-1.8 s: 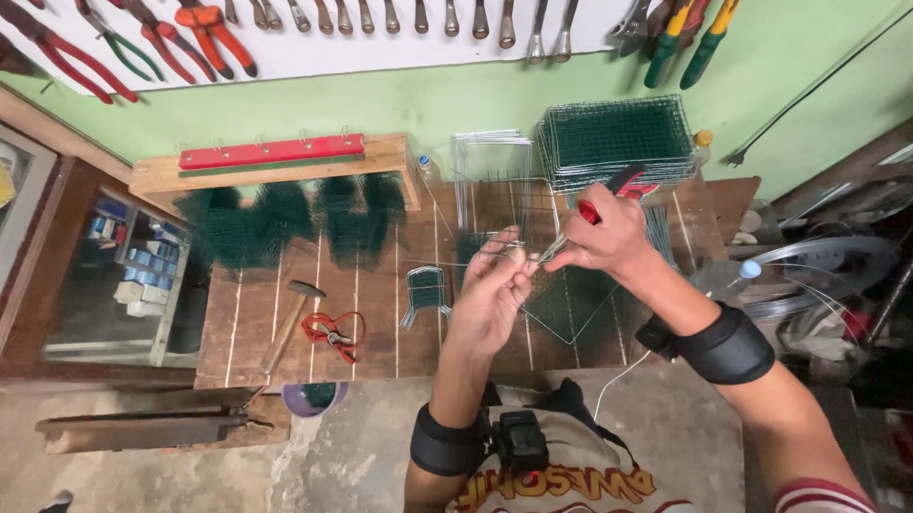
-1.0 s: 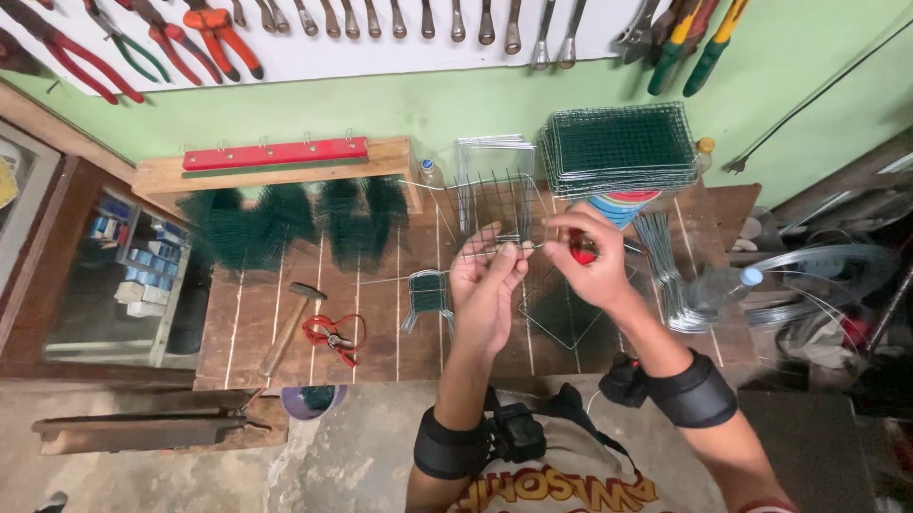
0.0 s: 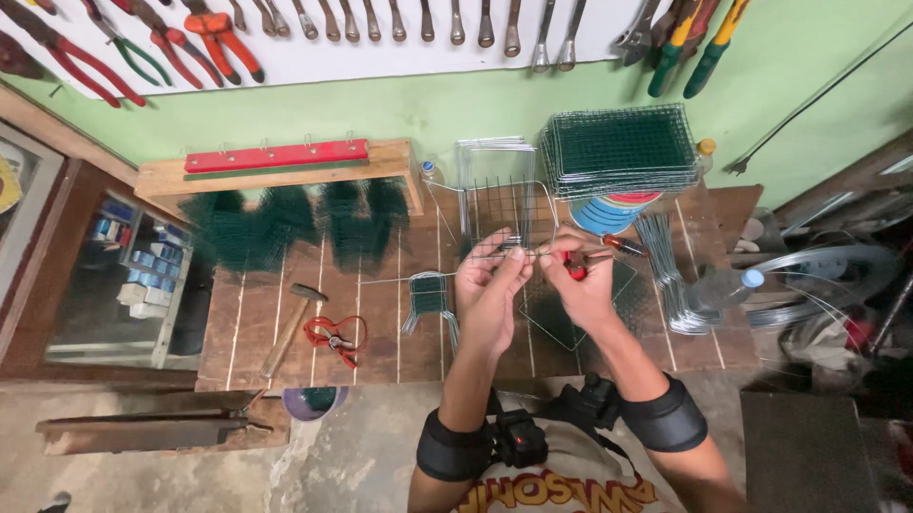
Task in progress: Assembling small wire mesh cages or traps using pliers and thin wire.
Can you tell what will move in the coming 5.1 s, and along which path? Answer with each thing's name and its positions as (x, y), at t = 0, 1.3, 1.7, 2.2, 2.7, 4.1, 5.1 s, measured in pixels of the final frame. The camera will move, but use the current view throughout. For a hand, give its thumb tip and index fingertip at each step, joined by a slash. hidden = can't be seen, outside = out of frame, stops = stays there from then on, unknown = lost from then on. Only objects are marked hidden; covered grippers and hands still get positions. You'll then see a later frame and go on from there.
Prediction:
red-handled pliers: (581, 262) (581, 268) (608, 236) (631, 228) (695, 214) (757, 226) (756, 229)
bent wire frame with green mesh panel: (499, 222) (501, 221) (516, 231) (537, 226) (604, 215) (695, 226) (719, 183)
left hand: (516, 256)/(508, 231) (517, 254)/(509, 230) (527, 258)/(524, 241) (522, 237)/(511, 219) (583, 236)/(573, 221) (693, 271)/(684, 186) (723, 239)/(696, 163)
right hand: (544, 258)/(549, 262) (551, 258)/(551, 252) (578, 224)/(574, 210) (604, 224)/(604, 224) (670, 204)/(665, 202) (734, 221)/(729, 233) (724, 224)/(723, 228)

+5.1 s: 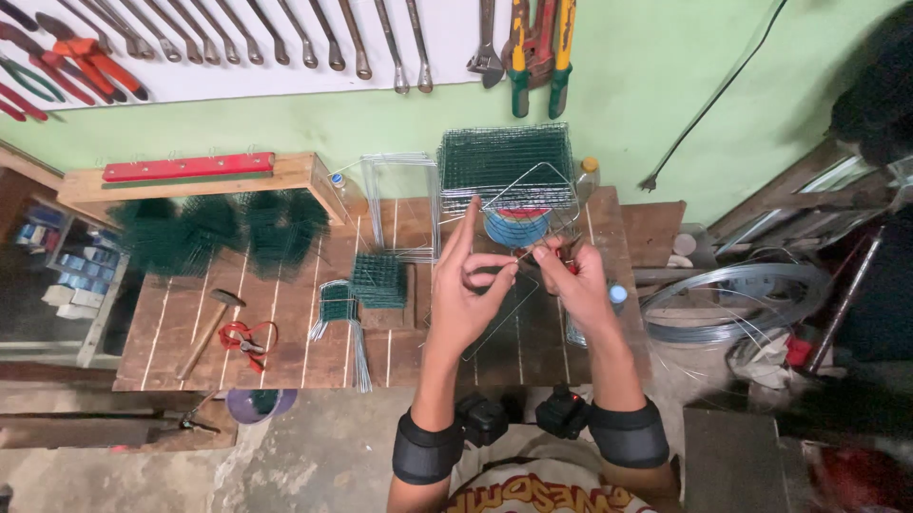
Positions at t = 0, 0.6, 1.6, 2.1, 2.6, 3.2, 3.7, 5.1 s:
red-handled pliers: (569, 256) (568, 257) (561, 277) (561, 283) (557, 287) (568, 275) (596, 268) (534, 280)
bent wire frame with green mesh panel: (519, 214) (518, 213) (527, 224) (528, 231) (526, 235) (533, 246) (566, 260) (495, 225)
left hand: (510, 268)/(473, 197) (512, 272)/(470, 201) (512, 284)/(470, 207) (513, 289)/(475, 216) (509, 287)/(473, 219) (514, 291)/(484, 224) (543, 310)/(522, 238) (495, 287)/(445, 219)
right hand: (541, 252)/(543, 255) (543, 252)/(547, 251) (527, 274)/(531, 272) (528, 284)/(529, 277) (521, 289)/(526, 282) (522, 292)/(540, 267) (545, 284)/(588, 263) (505, 277)/(501, 275)

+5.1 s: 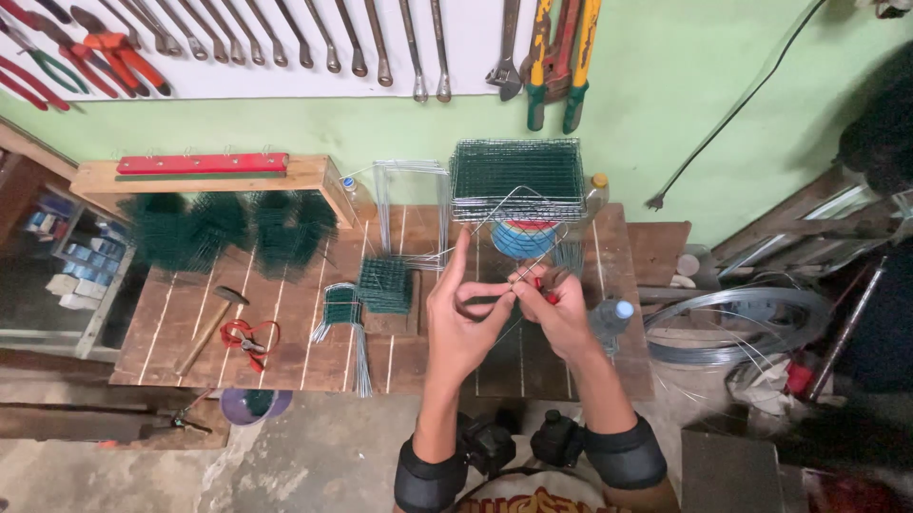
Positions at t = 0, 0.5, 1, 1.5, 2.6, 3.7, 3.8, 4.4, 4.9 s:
red-handled pliers: (546, 292) (506, 276) (438, 279) (419, 282) (403, 286) (423, 278) (423, 280) (438, 279) (450, 282)
bent wire frame with green mesh panel: (511, 237) (462, 226) (409, 227) (391, 230) (378, 232) (401, 247) (401, 248) (414, 278) (425, 289)
left hand: (510, 297)/(464, 228) (471, 283)/(418, 224) (419, 279)/(367, 222) (397, 284)/(349, 226) (370, 288)/(337, 221) (366, 304)/(357, 232) (366, 306)/(358, 231) (364, 311)/(376, 247) (374, 317)/(390, 255)
right hand: (518, 287)/(513, 286) (509, 281)/(489, 277) (435, 284)/(440, 280) (417, 288)/(422, 281) (396, 290)/(409, 289) (408, 300)/(420, 277) (406, 303)/(417, 277) (412, 313)/(431, 285) (426, 320)/(446, 288)

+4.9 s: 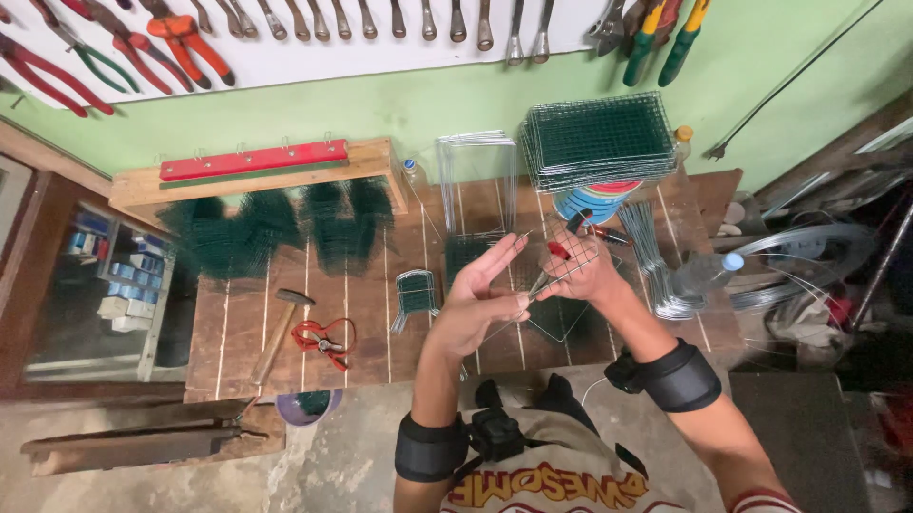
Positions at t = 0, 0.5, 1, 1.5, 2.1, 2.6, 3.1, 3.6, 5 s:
red-handled pliers: (556, 256) (535, 260) (514, 263) (511, 264) (530, 274) (550, 257) (546, 257) (594, 246) (593, 253)
bent wire frame with green mesh panel: (545, 266) (499, 216) (501, 232) (506, 237) (524, 241) (533, 245) (530, 235) (516, 220) (500, 240)
left hand: (520, 301)/(513, 235) (510, 279)/(462, 218) (496, 263)/(449, 240) (499, 265)/(465, 255) (507, 276)/(449, 232) (518, 286)/(463, 231) (521, 283)/(466, 220) (511, 276)/(449, 214) (501, 250)/(490, 219)
right hand: (536, 299)/(551, 263) (523, 281)/(537, 255) (515, 272)/(518, 272) (515, 272)/(522, 280) (520, 280)/(532, 272) (529, 285)/(542, 260) (528, 279)/(535, 254) (575, 257)/(564, 242) (568, 239)/(560, 228)

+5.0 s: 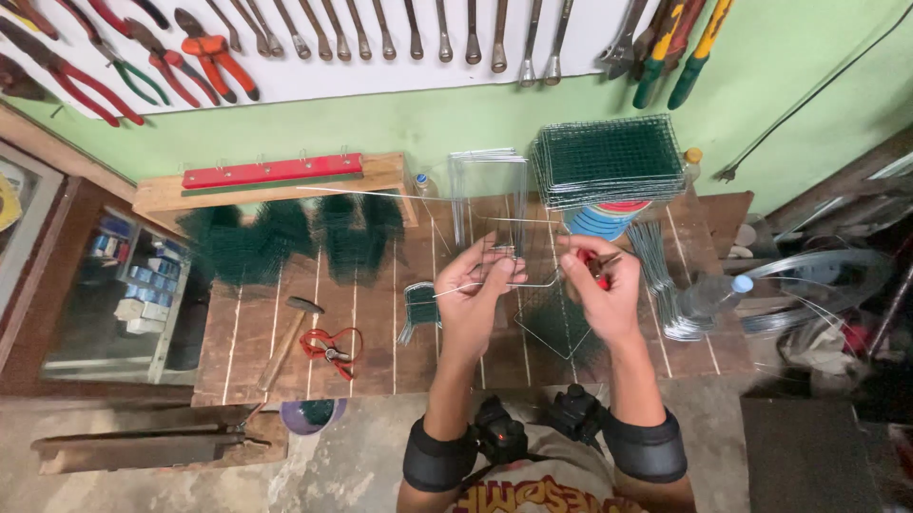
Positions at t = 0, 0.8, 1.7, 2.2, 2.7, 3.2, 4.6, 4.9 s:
red-handled pliers: (598, 269) (595, 266) (577, 278) (573, 276) (571, 277) (564, 280) (513, 267) (511, 269)
bent wire frame with green mesh panel: (506, 254) (509, 250) (499, 232) (499, 234) (498, 236) (493, 243) (467, 243) (469, 256)
left hand: (507, 263)/(498, 233) (498, 260)/(491, 242) (499, 259)/(490, 231) (514, 268)/(497, 236) (517, 271)/(497, 240) (513, 272)/(500, 250) (494, 265)/(489, 250) (494, 265)/(491, 253)
right hand: (573, 255)/(565, 243) (568, 252)/(564, 247) (544, 267)/(543, 253) (553, 274)/(542, 258) (533, 274)/(554, 237) (535, 270)/(538, 273) (513, 272)/(502, 273) (515, 272)/(514, 289)

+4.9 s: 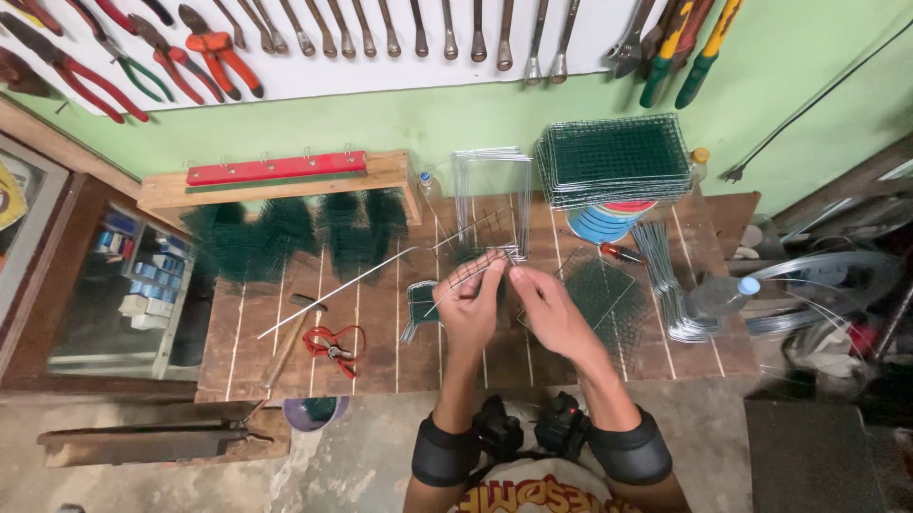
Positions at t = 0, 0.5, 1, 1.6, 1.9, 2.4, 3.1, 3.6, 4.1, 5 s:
red-handled pliers: (513, 268) (510, 271) (507, 274) (531, 258) (534, 257) (536, 255) (526, 267) (520, 274) (510, 277) (565, 262)
bent wire frame with green mesh panel: (471, 255) (463, 249) (462, 265) (470, 244) (474, 243) (478, 244) (471, 255) (469, 273) (462, 282) (478, 238)
left hand: (496, 265)/(493, 252) (490, 264)/(486, 251) (491, 263)/(485, 253) (490, 267)/(472, 273) (495, 271)/(475, 270) (496, 271)/(484, 268) (502, 274)/(479, 274) (506, 279)/(485, 292) (500, 276)/(490, 276) (499, 268)/(486, 253)
right hand: (517, 271)/(516, 289) (509, 276)/(507, 294) (512, 271)/(517, 303) (510, 274)/(522, 258) (514, 276)/(522, 254) (515, 276)/(526, 252) (513, 276)/(533, 272) (518, 281)/(515, 272) (513, 282)/(517, 292) (540, 258)/(554, 275)

